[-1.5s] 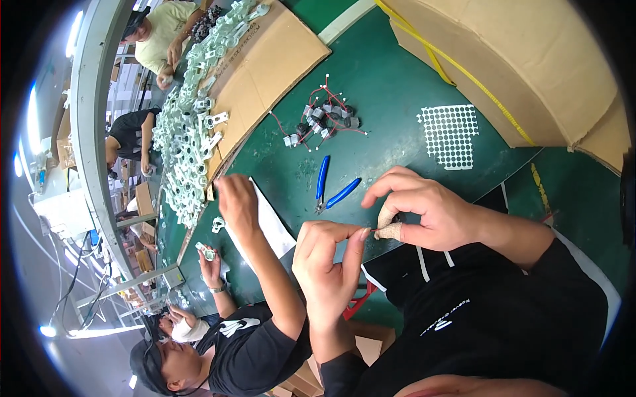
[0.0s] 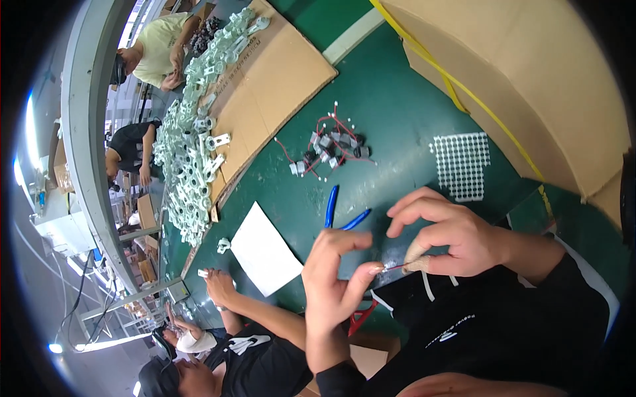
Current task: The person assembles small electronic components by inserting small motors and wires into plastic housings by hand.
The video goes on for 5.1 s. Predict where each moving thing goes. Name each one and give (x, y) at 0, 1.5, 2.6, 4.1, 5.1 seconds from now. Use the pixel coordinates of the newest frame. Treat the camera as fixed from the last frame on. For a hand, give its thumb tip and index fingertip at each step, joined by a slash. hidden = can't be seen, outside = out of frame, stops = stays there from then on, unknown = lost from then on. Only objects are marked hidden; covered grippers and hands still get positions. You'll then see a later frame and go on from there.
small motor with red wire: (402, 266) (429, 250) (447, 239) (470, 251) (452, 269)
pale green plastic housing: hidden hidden hidden (292, 56) (281, 174)
left hand: (387, 259)/(366, 242) (294, 56)/(276, 54) (303, 22)/(278, 20) (302, 52)/(278, 46) (297, 177)/(278, 179)
right hand: (414, 268)/(417, 261) (435, 256)/(436, 249) (449, 243)/(453, 232) (473, 257)/(482, 252) (461, 277)/(466, 276)

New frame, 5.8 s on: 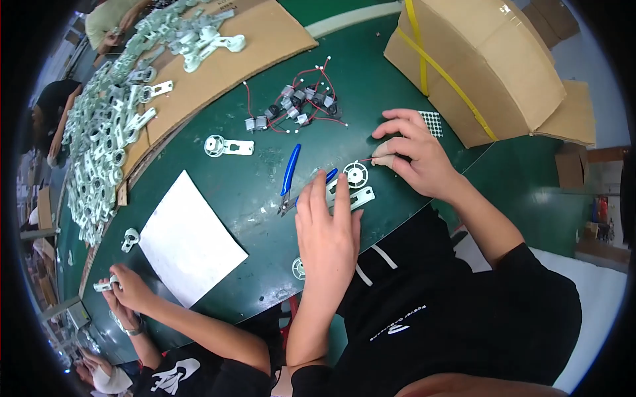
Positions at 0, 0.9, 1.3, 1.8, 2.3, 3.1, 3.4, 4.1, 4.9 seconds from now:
small motor with red wire: (378, 159) (367, 172) (369, 167) (370, 161) (376, 159) (368, 171) (365, 154) (360, 162) (355, 172)
left hand: (355, 215)/(342, 177) (338, 206)/(333, 195) (339, 205)/(334, 194) (338, 204)/(334, 194) (336, 203)/(334, 193) (339, 202)/(335, 193) (340, 200)/(336, 192) (339, 199)/(336, 190) (341, 197)/(338, 195)
right hand: (383, 161)/(380, 156) (374, 169)/(378, 165) (367, 174)/(360, 172) (392, 160)/(383, 143) (388, 161)/(383, 151) (384, 165)/(366, 155) (378, 156)/(364, 144) (370, 159)/(365, 148) (378, 157)/(370, 141)

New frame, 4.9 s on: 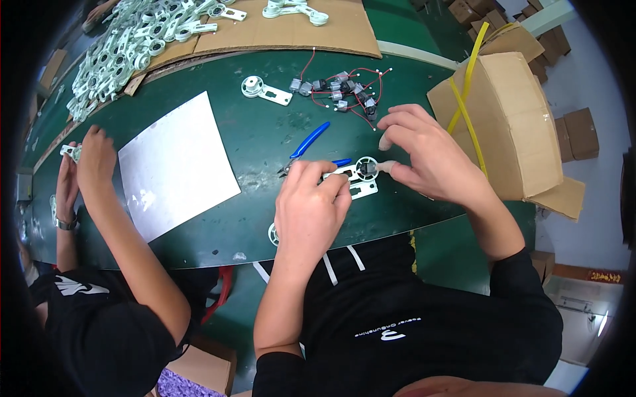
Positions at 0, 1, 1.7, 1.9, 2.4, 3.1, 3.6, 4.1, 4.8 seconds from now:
small motor with red wire: (368, 169) (363, 169) (366, 168) (366, 168) (377, 164) (375, 167) (374, 165) (397, 161) (398, 164)
pale green plastic housing: (354, 172) (353, 171) (354, 171) (354, 171) (365, 169) (365, 169) (365, 168) (387, 162) (388, 165)
left hand: (343, 186)/(343, 182) (343, 185)/(345, 178) (344, 185)/(344, 179) (342, 186)/(342, 179) (352, 182)/(353, 154) (359, 182)/(358, 163) (360, 182)/(359, 162) (379, 179)/(380, 155) (379, 180)/(382, 152)
right hand: (393, 165)/(395, 147) (366, 180)/(362, 163) (362, 171)/(371, 162) (362, 170)/(374, 167) (375, 165)/(381, 163) (375, 163)/(377, 165) (370, 165)/(383, 166) (399, 162)/(392, 146) (401, 159)/(387, 151)

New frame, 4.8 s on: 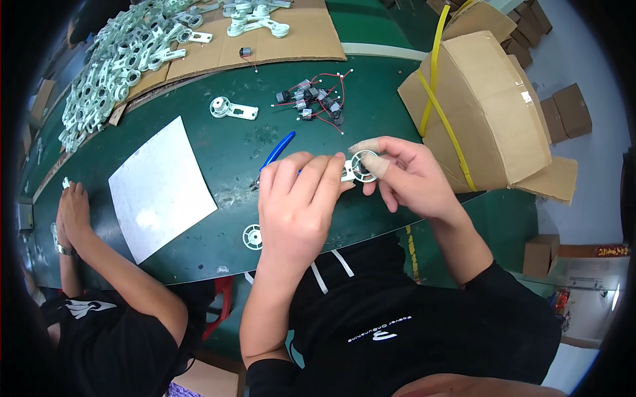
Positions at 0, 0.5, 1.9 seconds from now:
small motor with red wire: (364, 166) (367, 163) (336, 164)
pale green plastic housing: (353, 169) (356, 167) (324, 170)
left hand: (345, 185)/(342, 157) (353, 182)/(346, 157) (315, 187)/(316, 159)
right hand: (365, 161)/(352, 154) (362, 167)/(358, 157) (353, 174)/(349, 137)

